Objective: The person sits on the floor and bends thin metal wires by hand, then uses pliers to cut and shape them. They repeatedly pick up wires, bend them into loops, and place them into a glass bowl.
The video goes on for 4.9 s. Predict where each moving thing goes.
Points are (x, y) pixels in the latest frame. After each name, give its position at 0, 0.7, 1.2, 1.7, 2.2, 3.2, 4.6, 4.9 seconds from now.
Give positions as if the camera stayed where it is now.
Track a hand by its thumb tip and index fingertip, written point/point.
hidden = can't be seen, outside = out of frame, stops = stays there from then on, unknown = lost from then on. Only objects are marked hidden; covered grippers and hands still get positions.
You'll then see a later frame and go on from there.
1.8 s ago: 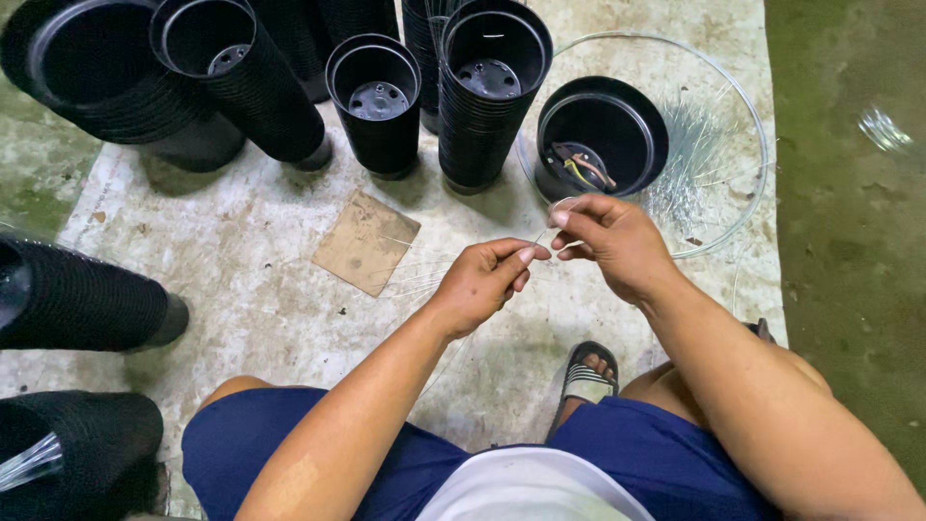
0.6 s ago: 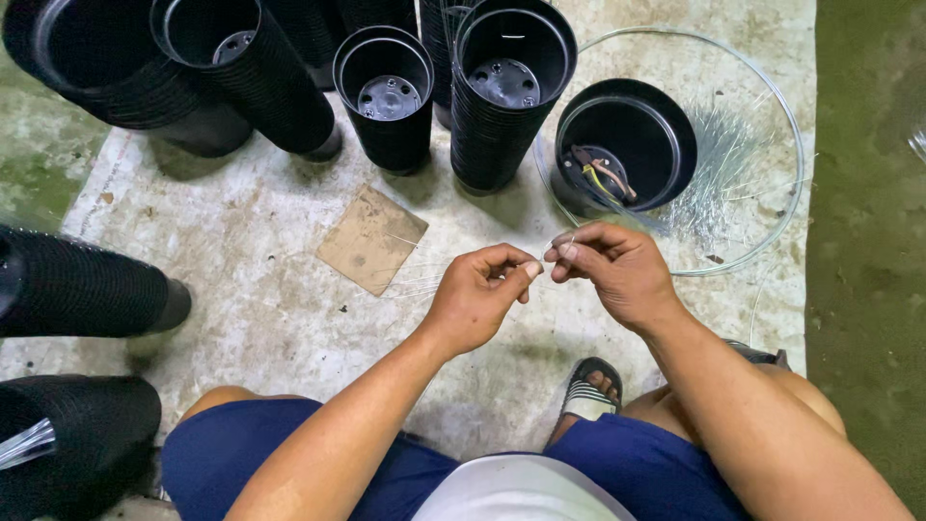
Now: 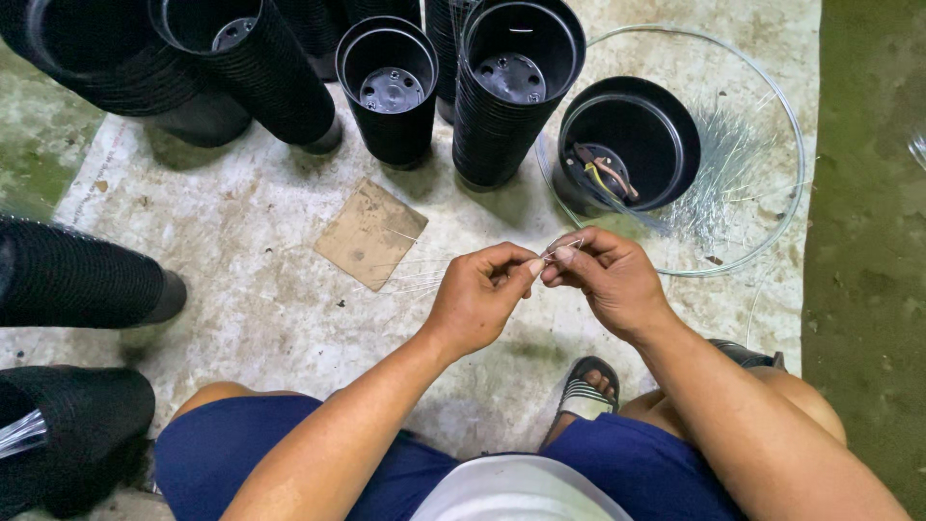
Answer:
thin silver wire bundle with hooked end: (544, 256) (541, 266) (529, 254) (554, 250) (537, 261) (541, 280) (526, 286) (536, 303)
left hand: (538, 268)/(540, 270) (538, 271)/(531, 269) (495, 282)/(497, 265) (503, 284)/(506, 259) (519, 277)/(517, 243) (538, 290)/(543, 277) (532, 289)/(533, 284) (543, 311)/(546, 304)
right hand: (564, 252)/(557, 251) (553, 260)/(555, 266) (629, 219)/(628, 222) (664, 218)/(668, 230) (634, 237)/(637, 238) (568, 282)/(557, 281) (550, 302)/(549, 293) (567, 295)/(564, 283)

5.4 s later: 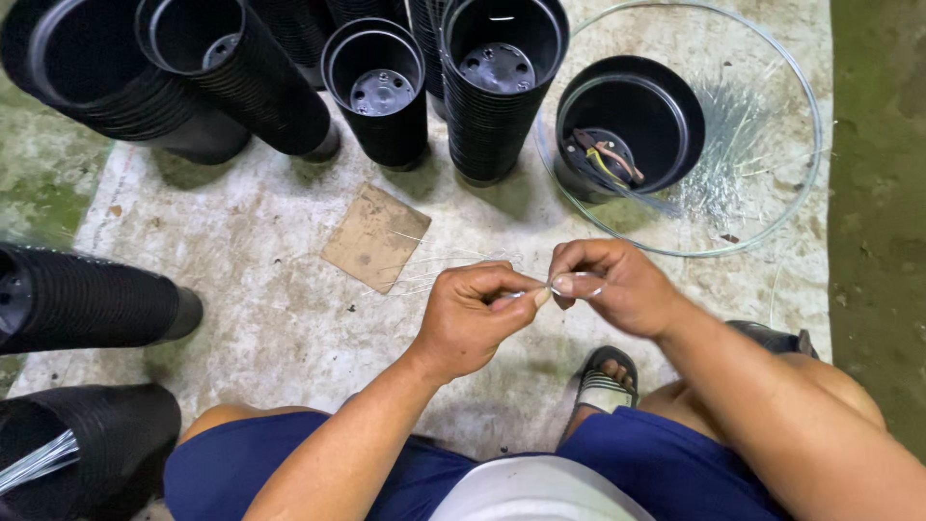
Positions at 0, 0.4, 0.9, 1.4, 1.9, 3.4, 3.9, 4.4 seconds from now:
thin silver wire bundle with hooked end: (532, 291) (516, 263) (523, 278) (535, 302) (521, 277) (534, 297) (536, 307) (534, 298)
left hand: (538, 301)/(544, 296) (525, 269)/(526, 264) (532, 284)/(532, 275) (543, 313)/(545, 312) (527, 281)/(529, 269) (537, 307)/(536, 302) (538, 321)/(543, 310) (535, 306)/(535, 301)
right hand: (557, 285)/(555, 287) (550, 283)/(548, 275) (549, 286)/(555, 280) (562, 285)/(563, 290) (552, 281)/(547, 282) (556, 285)/(550, 289) (559, 293)/(549, 295) (559, 309)/(563, 287)

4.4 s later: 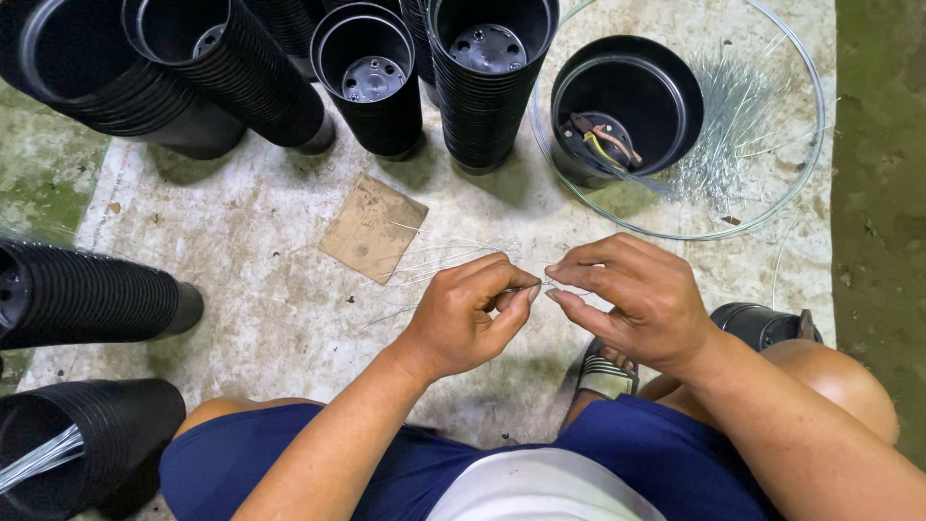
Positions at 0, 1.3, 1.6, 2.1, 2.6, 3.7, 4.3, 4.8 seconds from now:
thin silver wire bundle with hooked end: (530, 287) (521, 285) (519, 286) (524, 298) (534, 302) (529, 297) (540, 293) (526, 259)
left hand: (531, 295)/(531, 289) (531, 288)/(532, 295) (531, 292)/(532, 296) (535, 303)/(533, 303) (536, 318)/(530, 316) (529, 311)/(533, 299) (531, 310)/(537, 295) (534, 292)/(526, 281)
right hand: (555, 297)/(557, 274) (546, 297)/(551, 274) (548, 297)/(551, 278) (555, 301)/(553, 291) (554, 294)/(556, 306) (550, 301)/(551, 286) (577, 284)/(570, 288) (595, 270)/(590, 273)

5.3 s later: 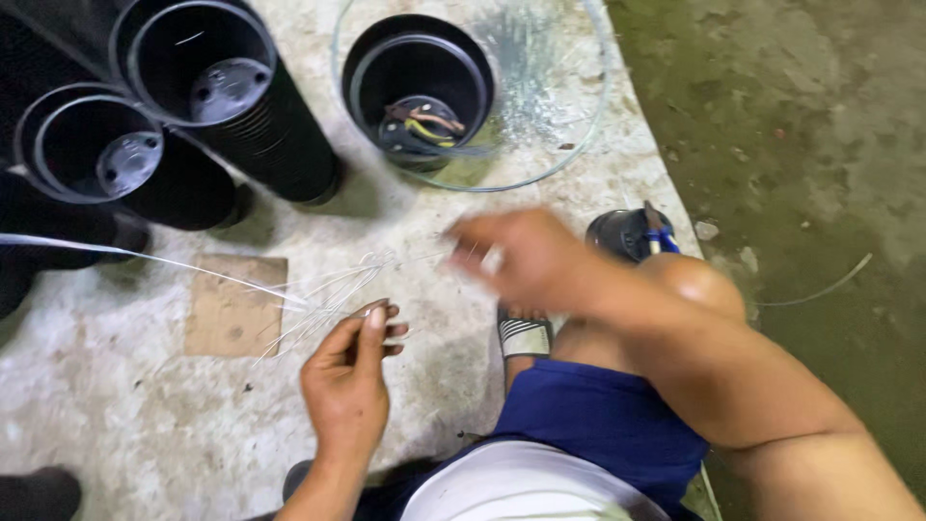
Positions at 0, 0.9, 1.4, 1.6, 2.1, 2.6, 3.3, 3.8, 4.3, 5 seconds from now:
thin silver wire bundle with hooked end: (275, 294) (413, 282) (374, 247) (330, 266) (306, 285) (307, 292) (291, 304) (313, 289) (311, 298) (298, 311)
pliers with blue and cream handles: (658, 234) (657, 215) (646, 96) (500, 234) (386, 336) (384, 337) (382, 335) (383, 342) (393, 350) (397, 345)
left hand: (378, 319)/(389, 306) (415, 324)/(415, 308) (348, 331)/(367, 310) (315, 347)/(330, 329) (293, 348)/(306, 334) (295, 344)/(310, 332) (294, 361)/(288, 348) (301, 346)/(329, 346) (302, 357)/(332, 355) (301, 371)/(306, 360)
right hand: (454, 268)/(449, 242) (649, 227)/(677, 212) (635, 127)/(640, 143) (511, 264)/(525, 262) (391, 367)/(386, 347) (390, 364)/(391, 343) (388, 362)/(386, 340) (390, 370)/(378, 345) (399, 378)/(390, 359) (401, 374)/(393, 350)

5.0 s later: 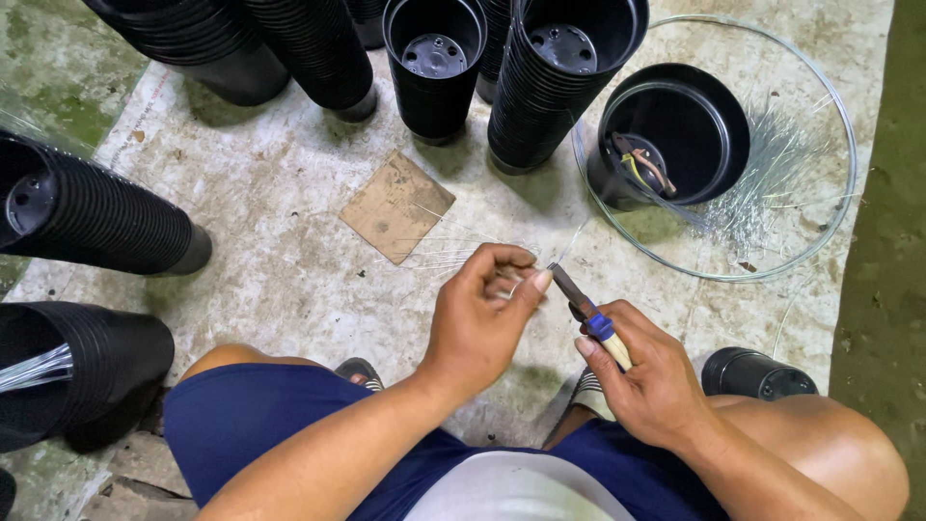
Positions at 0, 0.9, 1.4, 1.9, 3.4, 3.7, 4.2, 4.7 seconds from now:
thin silver wire bundle with hooked end: (574, 239) (587, 219) (587, 221) (589, 224) (591, 225) (586, 226) (587, 226) (594, 229)
left hand: (541, 282)/(538, 277) (541, 284)/(546, 254) (545, 285)/(548, 254) (544, 290)/(551, 258) (546, 289)/(546, 264) (543, 283)/(545, 269) (548, 285)/(547, 276) (544, 281)/(552, 284)

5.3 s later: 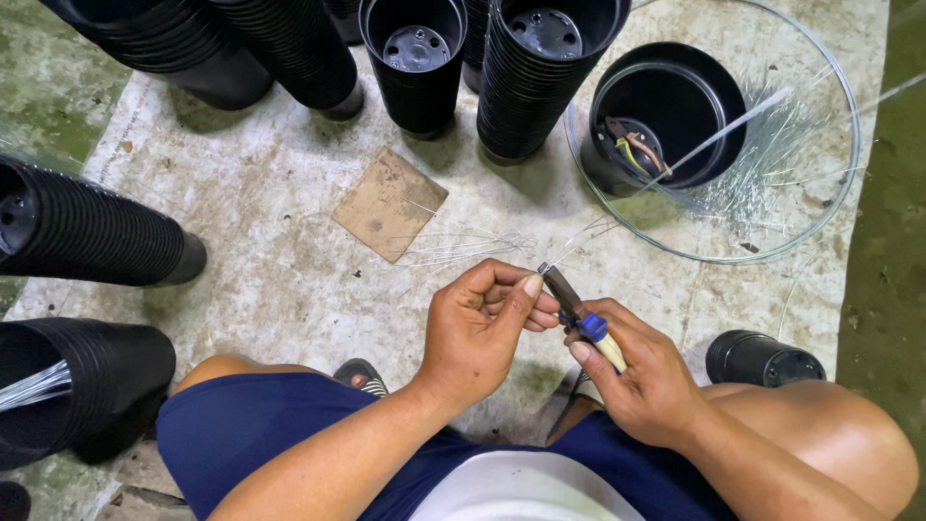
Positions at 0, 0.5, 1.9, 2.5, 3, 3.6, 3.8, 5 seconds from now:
thin silver wire bundle with hooked end: (582, 232) (585, 239) (592, 249) (582, 240) (580, 241) (571, 237) stops

